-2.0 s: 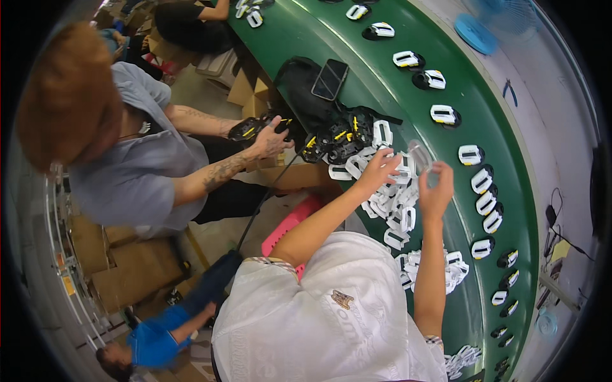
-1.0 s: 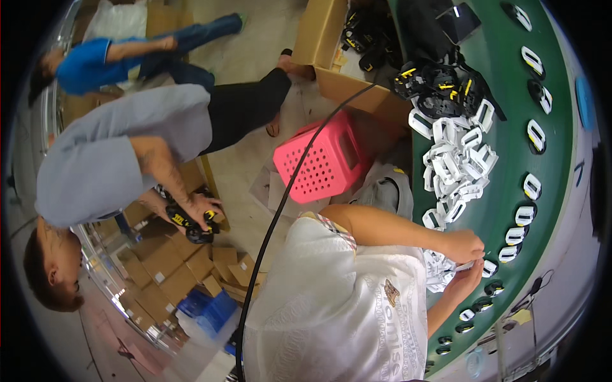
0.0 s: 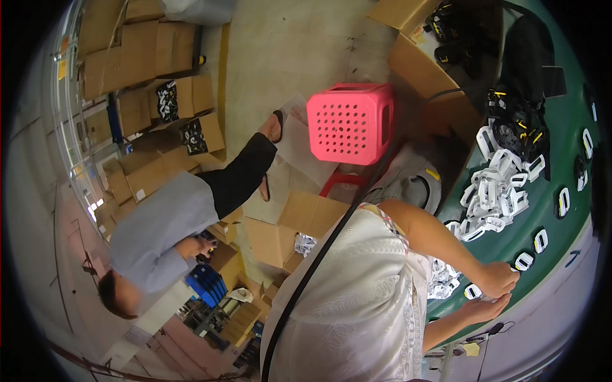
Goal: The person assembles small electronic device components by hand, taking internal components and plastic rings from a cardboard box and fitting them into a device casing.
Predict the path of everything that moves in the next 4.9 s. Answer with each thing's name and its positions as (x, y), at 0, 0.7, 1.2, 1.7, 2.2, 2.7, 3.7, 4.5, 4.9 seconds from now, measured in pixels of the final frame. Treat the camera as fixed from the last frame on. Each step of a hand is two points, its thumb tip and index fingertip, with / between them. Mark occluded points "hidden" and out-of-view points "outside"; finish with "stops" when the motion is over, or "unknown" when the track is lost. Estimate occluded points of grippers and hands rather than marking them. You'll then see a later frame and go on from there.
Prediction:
white plastic mouse cover: (497, 294) (500, 291) (497, 313) (491, 319) (482, 326) (479, 325) (415, 285) (484, 295) (497, 302)
black and yellow mouse body: hidden hidden hidden hidden hidden hidden hidden (526, 231) (495, 294)
left hand: (512, 288)/(507, 286) (521, 284)/(513, 283) (511, 313)/(504, 308) (504, 320)/(498, 315) (495, 326)/(489, 321) (491, 328)/(487, 322) (492, 241)/(494, 240) (532, 240)/(529, 224) (522, 302)/(498, 296)
right hand: (509, 298)/(511, 290) (509, 297)/(506, 287) (500, 319)/(498, 309) (494, 324)/(490, 316) (483, 332)/(481, 322) (482, 331)/(478, 322) (417, 295)/(418, 290) (481, 303)/(486, 299) (499, 307)/(509, 303)

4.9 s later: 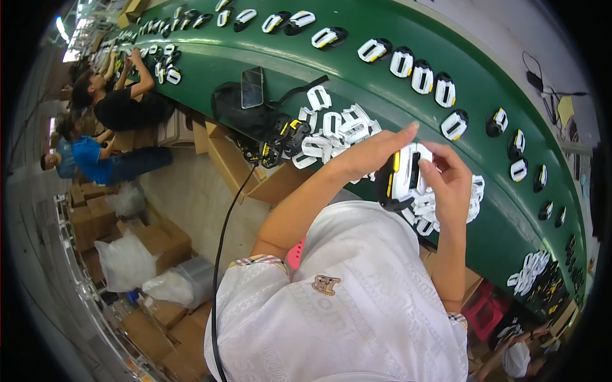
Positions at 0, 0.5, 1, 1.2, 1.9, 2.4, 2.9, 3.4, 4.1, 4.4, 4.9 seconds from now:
white plastic mouse cover: (412, 171) (429, 164) (426, 209) (429, 190) hidden hidden hidden hidden hidden hidden hidden
black and yellow mouse body: (396, 180) (415, 168) (419, 204) (421, 189) (425, 193) (435, 201) (435, 205) (454, 151) (490, 128) stops
open cardboard box: (249, 167) (249, 167) (249, 167) (249, 167) (249, 167) (249, 167) (249, 167) (249, 167) (249, 167) (251, 156) (213, 182)
left hand: (414, 129)/(413, 166) (419, 173)/(415, 150) (417, 218)/(421, 189) (423, 192)/(423, 170) (435, 167)/(432, 181) (437, 179)/(441, 160) (438, 191)/(440, 172) (388, 177)/(386, 163) (256, 191)/(269, 191) (274, 170)/(280, 172) (222, 214)/(221, 214)
right hand: (421, 165)/(425, 145) (433, 174)/(431, 162) (421, 225)/(428, 204) (422, 215)/(431, 191) (435, 215)/(436, 197) (438, 207)/(439, 189) (434, 204)/(441, 184) (452, 164)/(463, 163) (345, 216)/(346, 211) (364, 206)/(366, 205) (331, 187)/(334, 183)

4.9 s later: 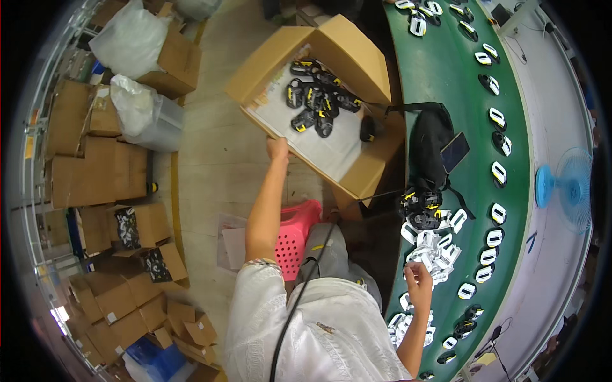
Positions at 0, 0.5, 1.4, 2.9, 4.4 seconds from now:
open cardboard box: (320, 110) (232, 14) (537, 270) hidden (178, 231)
left hand: (284, 136)/(279, 131) (184, 90)/(163, 75) (550, 261)/(556, 250) unknown
right hand: (410, 269)/(410, 266) (411, 169)/(411, 161) (536, 254)/(537, 247) unknown

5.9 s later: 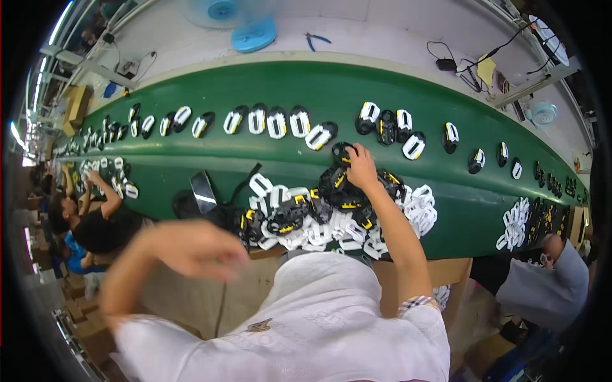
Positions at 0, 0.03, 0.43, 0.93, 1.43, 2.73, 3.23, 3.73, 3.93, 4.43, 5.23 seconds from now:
white plastic mouse cover: hidden hidden hidden (384, 134) (376, 125) stops
white plastic mouse cover: hidden hidden hidden hidden (426, 192) (377, 236) (381, 244) (388, 249) (387, 250) (382, 262) (373, 270)
black and yellow mouse body: (344, 154) (343, 154) (347, 155) (347, 155) (345, 148) (344, 190) stops
left hand: (247, 271)/(260, 260) (242, 291)/(259, 279) (318, 240)/(322, 237) (332, 185)/(330, 180) (351, 161)/(348, 139) (381, 231)/(382, 222) (378, 229)/(377, 233) (383, 231)/(384, 238) (387, 236)/(384, 241) (386, 238)/(381, 240) (383, 244)/(376, 243)
right hand: (354, 165)/(350, 147) (354, 166)/(349, 148) (385, 139)/(391, 130) (396, 115)/(401, 120) (428, 195)/(433, 188) (397, 228)/(392, 224) (390, 229)/(382, 236) (404, 237)/(394, 244) (403, 238)/(393, 245) (394, 246)/(389, 255) (390, 253)/(383, 256)

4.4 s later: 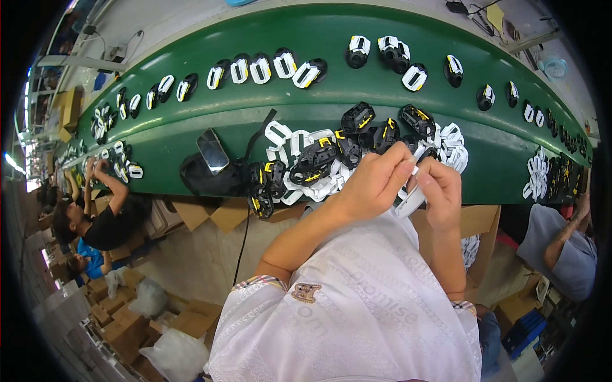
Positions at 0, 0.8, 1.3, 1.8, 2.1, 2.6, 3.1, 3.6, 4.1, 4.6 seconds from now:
white plastic mouse cover: (411, 196) (401, 206) (401, 208) (408, 200) (401, 176) (409, 162) (437, 115) (408, 115) (404, 131) (404, 132)
black and yellow mouse body: (358, 117) (358, 117) (358, 117) (358, 117) (358, 117) (363, 108) (383, 123) (390, 144) (381, 158) (383, 156)
left hand: (413, 164)/(407, 169) (410, 173)/(402, 174) (412, 177)/(401, 177) (414, 172)/(407, 170) (396, 139)/(389, 129) (371, 126)/(365, 97) (365, 93)/(395, 88) (375, 114)/(390, 98) (402, 145)/(397, 121) (407, 145)/(397, 122)
right hand: (422, 176)/(418, 187) (418, 185)/(411, 189) (417, 186)/(409, 193) (422, 180)/(414, 181) (409, 178)/(405, 174) (415, 165)/(412, 160) (453, 121)/(453, 93) (428, 111)/(429, 94) (421, 128)/(423, 107) (416, 138)/(412, 125)

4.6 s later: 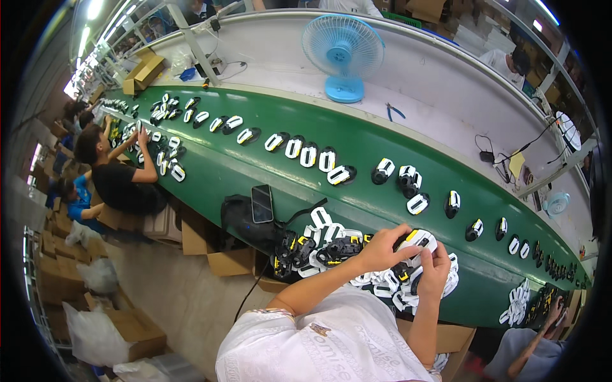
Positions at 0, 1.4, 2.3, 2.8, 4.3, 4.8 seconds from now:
white plastic mouse cover: (419, 243) (411, 248) (410, 251) (399, 251) hidden hidden
black and yellow mouse body: (409, 246) (401, 255) (391, 257) (385, 258) (404, 255) (410, 262)
left hand: (418, 251)/(416, 235) (406, 259)/(408, 242) (285, 210)/(273, 204) (397, 245)/(392, 251) (396, 243)/(399, 249) (398, 253)/(400, 257)
right hand: (425, 248)/(425, 240) (413, 259)/(417, 242) (413, 259)/(418, 247) (398, 262)/(401, 249) (407, 267)/(406, 255) (406, 271)/(406, 257)

